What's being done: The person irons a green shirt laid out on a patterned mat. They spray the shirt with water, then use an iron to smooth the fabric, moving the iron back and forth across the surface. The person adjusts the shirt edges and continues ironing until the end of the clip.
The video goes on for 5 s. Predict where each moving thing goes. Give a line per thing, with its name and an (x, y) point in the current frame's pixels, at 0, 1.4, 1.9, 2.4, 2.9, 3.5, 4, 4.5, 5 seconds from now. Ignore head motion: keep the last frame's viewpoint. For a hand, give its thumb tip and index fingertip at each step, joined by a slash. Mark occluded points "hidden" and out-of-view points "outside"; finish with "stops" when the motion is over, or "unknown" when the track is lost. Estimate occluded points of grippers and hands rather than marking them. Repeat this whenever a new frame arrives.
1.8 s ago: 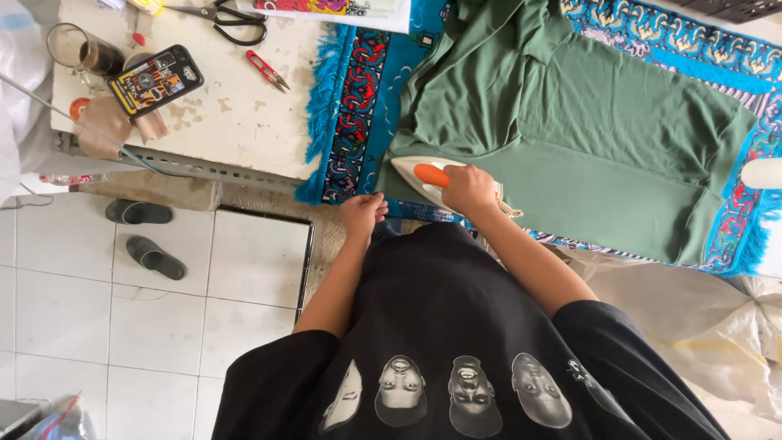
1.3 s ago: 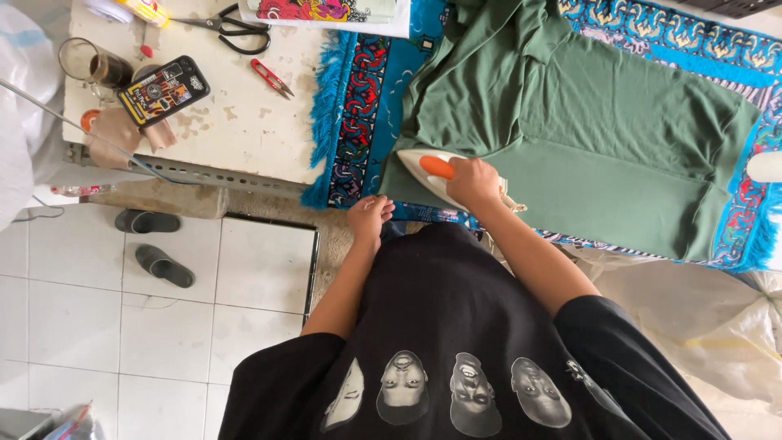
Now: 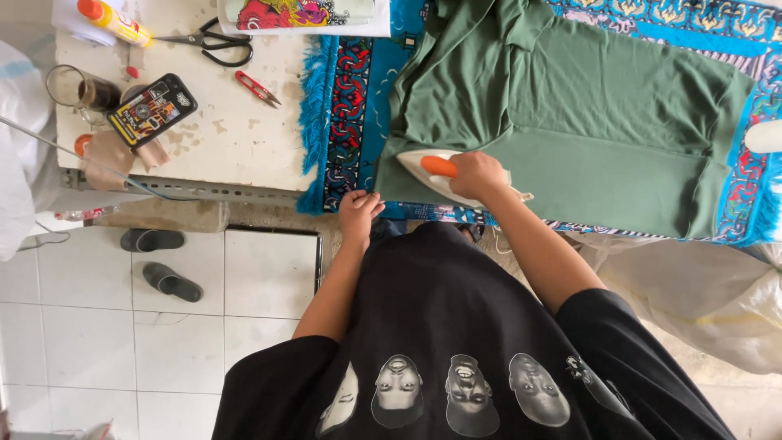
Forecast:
white iron with orange handle: (451, 172) (482, 196) (497, 198) (527, 202) (467, 195) (583, 186) (543, 184) (674, 230) (544, 197)
left hand: (375, 191)/(364, 191) (383, 195)/(371, 187) (378, 187)/(366, 183) (378, 190)/(362, 186) (376, 192)/(363, 187) (411, 192)/(410, 168) (429, 211)/(420, 176) (403, 198)/(382, 175) (380, 195)/(365, 194)
right hand: (456, 182)/(453, 170) (485, 206)/(482, 195) (504, 204)/(504, 198) (529, 213)/(528, 200) (473, 202)/(472, 197) (583, 192)/(595, 183) (543, 195)/(561, 190) (688, 231)/(689, 225) (547, 210)/(540, 194)

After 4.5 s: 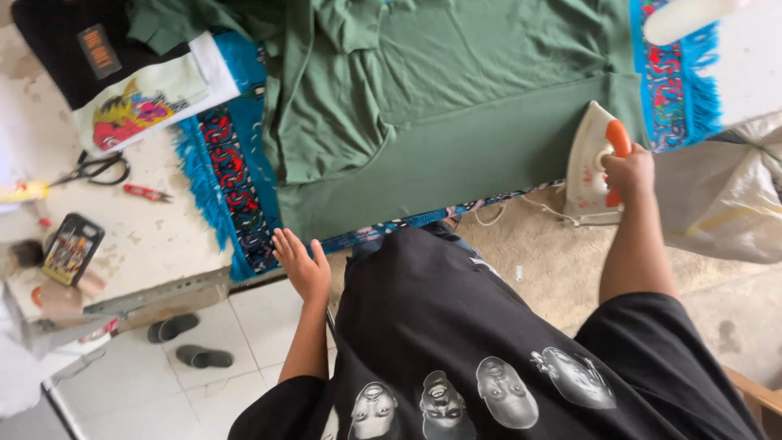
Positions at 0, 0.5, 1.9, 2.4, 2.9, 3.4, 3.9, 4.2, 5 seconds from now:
white iron with orange handle: (599, 165) (447, 188) (349, 200) (345, 207) (350, 213) (347, 216) (345, 214) (346, 212) (378, 215)
left hand: (313, 242)/(284, 230) (303, 240)/(293, 243) (293, 249)/(290, 246) stops
right hand: (610, 163)/(613, 154) (453, 200)/(445, 184) (350, 212)/(350, 197) (352, 216)/(346, 206) (355, 221)/(350, 214) (354, 228)/(345, 219) (352, 228)/(348, 219) (351, 222)/(345, 211) (382, 223)/(386, 207)

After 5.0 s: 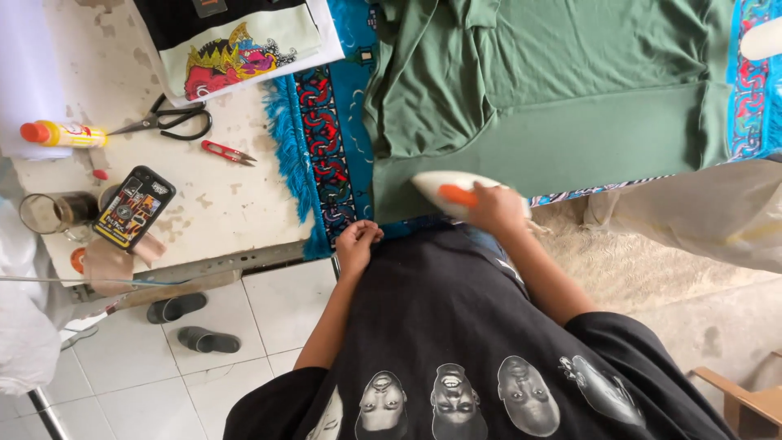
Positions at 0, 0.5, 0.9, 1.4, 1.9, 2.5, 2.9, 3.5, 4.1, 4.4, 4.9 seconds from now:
white iron with orange handle: (469, 198) (531, 177) (452, 207) (567, 171) (461, 200) (567, 165) (459, 199) (660, 166) outside outside outside
left hand: (376, 226)/(376, 224) (376, 225)/(376, 225) (374, 226)/(376, 226) (373, 224)/(375, 227) (375, 225)/(378, 227) (376, 225)/(374, 223) (383, 220)/(377, 222) (454, 208)/(438, 185) (526, 210)/(499, 180) (528, 211)/(499, 182) (514, 212)/(489, 189)
right hand: (474, 206)/(478, 190) (535, 191)/(540, 173) (454, 223)/(454, 207) (572, 183)/(573, 163) (470, 210)/(463, 205) (581, 175)/(573, 160) (467, 207)/(457, 203) (679, 178)/(684, 165) outside outside outside

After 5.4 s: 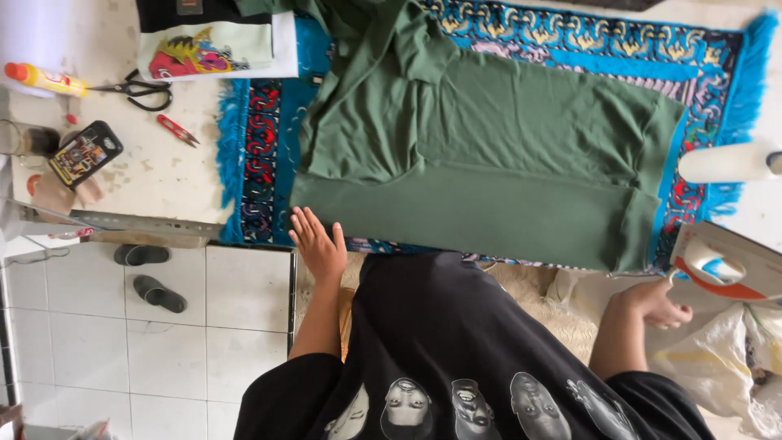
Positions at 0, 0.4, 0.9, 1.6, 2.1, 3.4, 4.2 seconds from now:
left hand: (338, 225)/(307, 209) (325, 225)/(299, 208) (323, 224)/(299, 207) (310, 222)/(296, 206) (308, 219)/(302, 208) (307, 206)/(305, 213) (335, 210)/(323, 205)
right hand: (673, 285)/(687, 303) (484, 136)/(494, 121) (424, 61)/(450, 26) (605, 172)/(600, 143) (627, 217)/(632, 199) (624, 248)/(626, 256) (602, 236)/(616, 256)

